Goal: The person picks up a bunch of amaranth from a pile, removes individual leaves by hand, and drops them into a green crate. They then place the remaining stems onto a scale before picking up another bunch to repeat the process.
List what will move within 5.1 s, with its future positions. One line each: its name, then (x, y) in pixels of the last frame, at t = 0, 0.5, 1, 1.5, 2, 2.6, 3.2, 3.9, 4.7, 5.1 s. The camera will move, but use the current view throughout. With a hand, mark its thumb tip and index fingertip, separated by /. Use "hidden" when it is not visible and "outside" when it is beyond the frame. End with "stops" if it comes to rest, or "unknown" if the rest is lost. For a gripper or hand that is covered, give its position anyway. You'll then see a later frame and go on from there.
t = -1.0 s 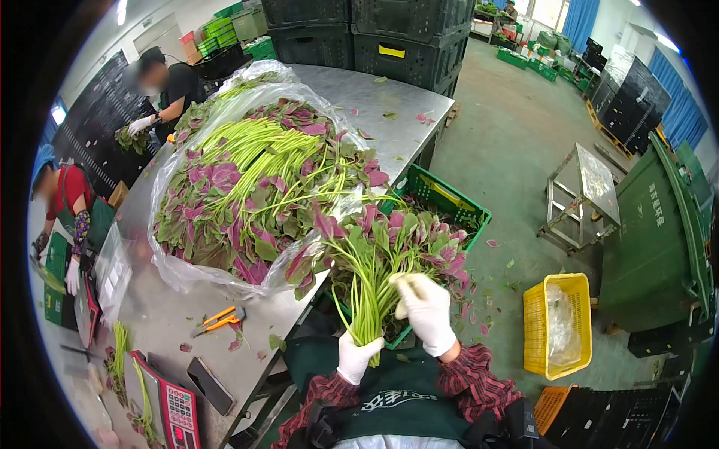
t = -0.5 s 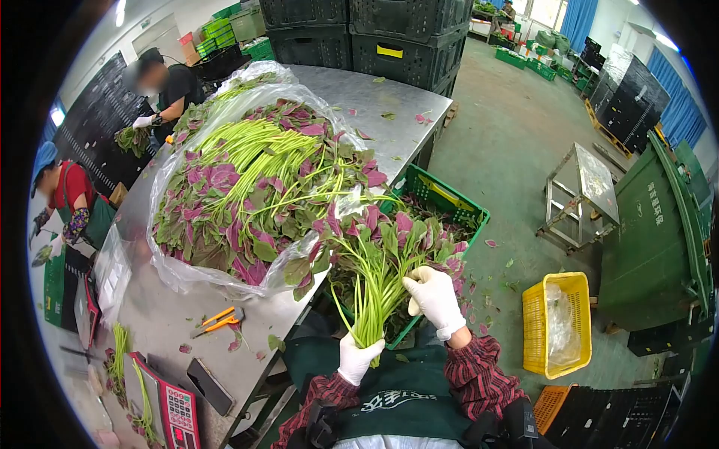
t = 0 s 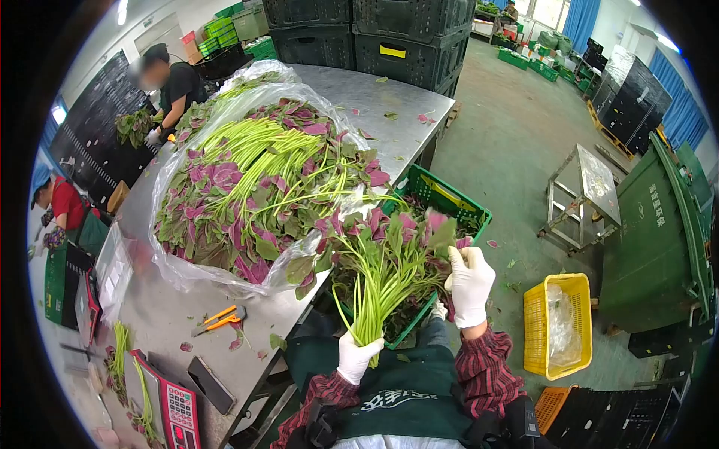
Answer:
bunch of amaranth: (376, 269) (379, 268) (379, 269) (383, 270) (383, 272) (375, 270) (378, 269) (388, 257) (381, 268) (379, 269)
left hand: (384, 342)/(379, 325) (385, 341)/(378, 320) (385, 342)/(381, 325) (388, 344)/(383, 325) (387, 344)/(383, 326) (380, 341)/(375, 319) (383, 344)/(379, 325) (407, 334)/(405, 316) (403, 339)/(400, 324) (398, 337)/(393, 318)
right hand: (447, 254)/(451, 258) (400, 272)/(407, 269) (414, 274)/(403, 280) (398, 281)/(396, 293) (409, 276)/(410, 285) (377, 282)/(392, 275) (413, 250)/(413, 255) (397, 296)/(406, 285) (410, 291)/(403, 297) (400, 302)/(400, 302)

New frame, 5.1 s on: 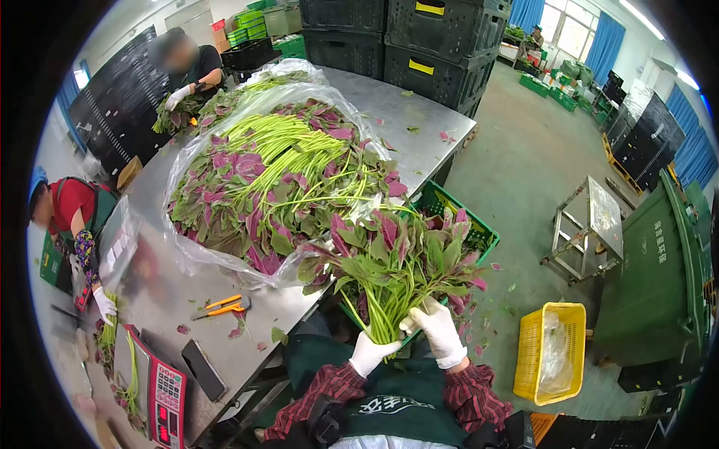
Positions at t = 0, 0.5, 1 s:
right hand: (409, 309)/(408, 309) (416, 307)/(414, 315) (423, 286)/(425, 283)

